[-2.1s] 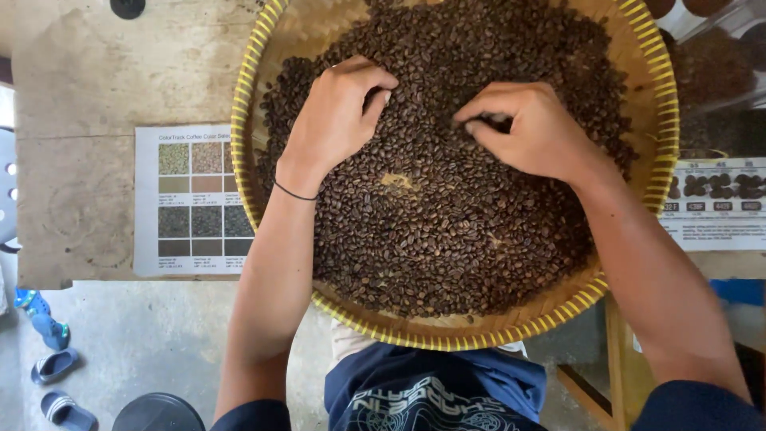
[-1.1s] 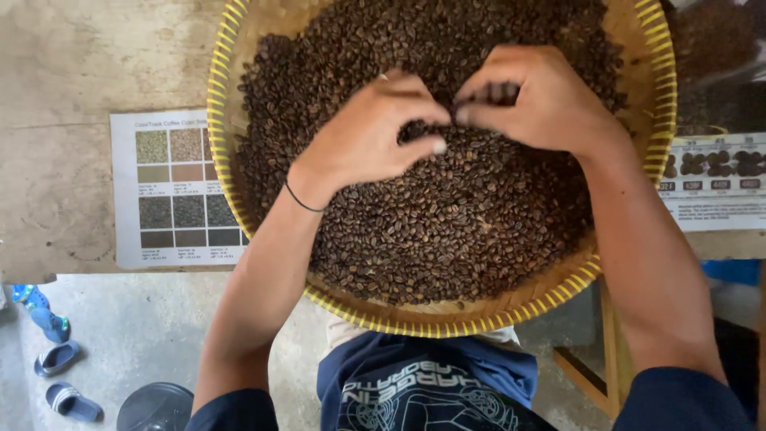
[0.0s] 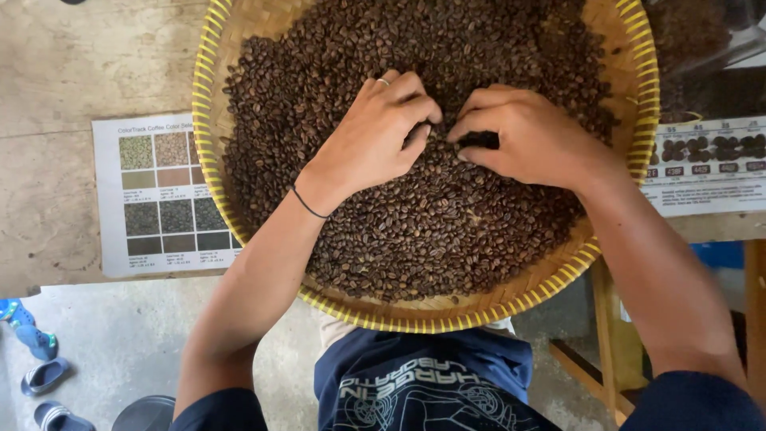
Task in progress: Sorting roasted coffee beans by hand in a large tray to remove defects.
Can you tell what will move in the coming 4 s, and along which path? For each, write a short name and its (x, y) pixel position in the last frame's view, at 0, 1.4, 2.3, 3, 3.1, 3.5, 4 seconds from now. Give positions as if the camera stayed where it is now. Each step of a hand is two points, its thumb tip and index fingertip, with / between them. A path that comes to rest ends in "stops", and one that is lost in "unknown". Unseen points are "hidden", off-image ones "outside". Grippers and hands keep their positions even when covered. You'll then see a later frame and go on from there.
small handful of defective coffee beans: hidden hidden hidden (481, 141) (473, 146) (440, 135) hidden
left hand: (428, 129)/(434, 123) (434, 128)/(437, 121) (430, 175)/(437, 169) (426, 137)/(424, 137) (426, 131)/(425, 131) (429, 110)/(432, 106) (370, 110)/(372, 110)
right hand: (462, 154)/(448, 141) (462, 141)/(452, 135) (465, 115)/(464, 111) (463, 131)/(455, 127) (462, 135)/(452, 136) (431, 88)/(431, 124) (385, 183)/(381, 175)

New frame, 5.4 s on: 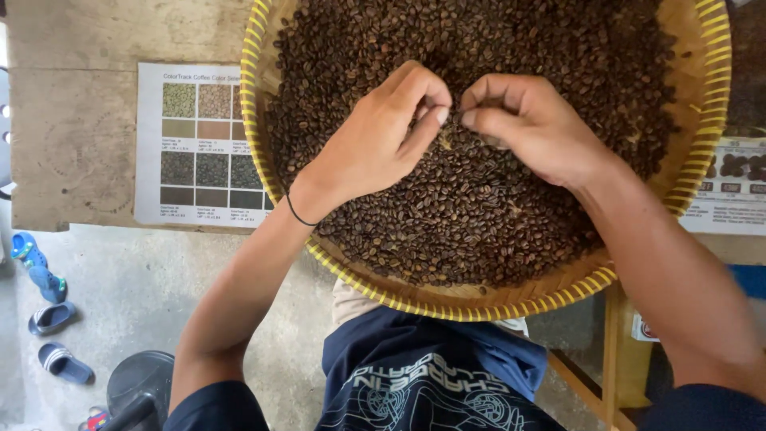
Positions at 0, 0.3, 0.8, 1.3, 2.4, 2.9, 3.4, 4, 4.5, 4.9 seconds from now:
small handful of defective coffee beans: hidden (500, 121) hidden hidden hidden hidden hidden hidden hidden (509, 156)
left hand: (443, 114)/(439, 114) (492, 100)/(487, 96) (485, 164)/(484, 161) (465, 186)/(466, 186) (451, 176)/(460, 173) (459, 175)/(465, 171) (466, 194)/(468, 190) (497, 173)/(470, 161) (461, 206)/(464, 201) (511, 168)/(487, 148)
right hand: (466, 124)/(458, 125) (497, 102)/(496, 105) (490, 122)/(494, 151) (498, 190)/(488, 182) (485, 190)/(473, 186) (514, 127)/(517, 148) (521, 136)/(505, 147) (486, 151)/(499, 185) (520, 130)/(503, 145) (499, 116)/(486, 166)

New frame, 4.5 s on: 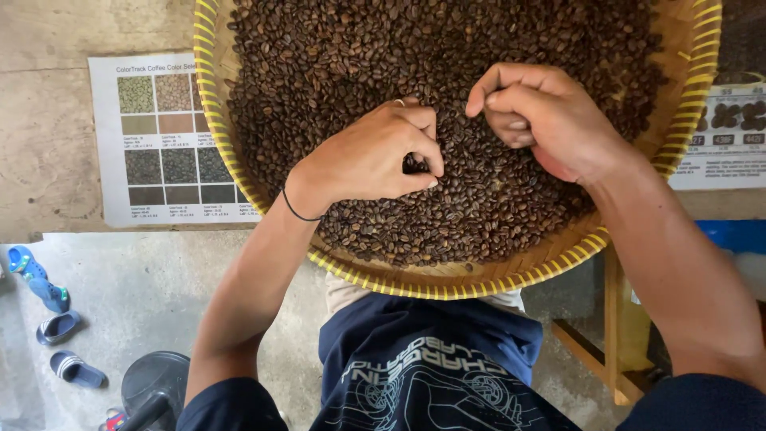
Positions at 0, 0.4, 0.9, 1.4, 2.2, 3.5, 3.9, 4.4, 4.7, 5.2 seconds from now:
left hand: (436, 184)/(439, 179) (479, 139)/(453, 120) (366, 60)/(364, 33) (327, 54)/(348, 13) (481, 137)/(466, 56) (320, 39)/(320, 41) (321, 6)/(330, 5) (335, 19)/(333, 13) (332, 18)/(328, 25) (318, 27)/(328, 17)
right hand: (490, 97)/(473, 115) (465, 84)/(457, 139) (402, 169)/(389, 147) (454, 60)/(442, 64) outside (446, 84)/(440, 76) (445, 55)/(455, 61) (443, 56)/(452, 56) (444, 37)/(451, 46) (445, 44)/(450, 51)

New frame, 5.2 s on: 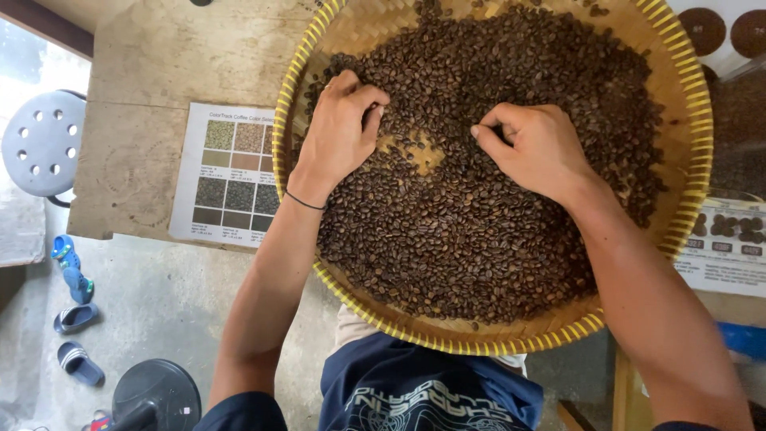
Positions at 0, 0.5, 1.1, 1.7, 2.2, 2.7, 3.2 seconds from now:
small handful of defective coffee beans: hidden hidden hidden hidden (493, 145) (508, 125) (506, 132)
left hand: (377, 108)/(386, 102) (387, 115)/(391, 109) (393, 119)/(395, 119) (387, 106)/(403, 112) (464, 126)/(471, 123) (404, 121)/(403, 113) (428, 114)/(427, 114)
right hand: (477, 135)/(481, 139) (475, 133)/(482, 140) (472, 130)/(479, 142) (482, 107)/(475, 126) (494, 93)/(478, 136) (502, 90)/(486, 123) (490, 104)/(478, 128)

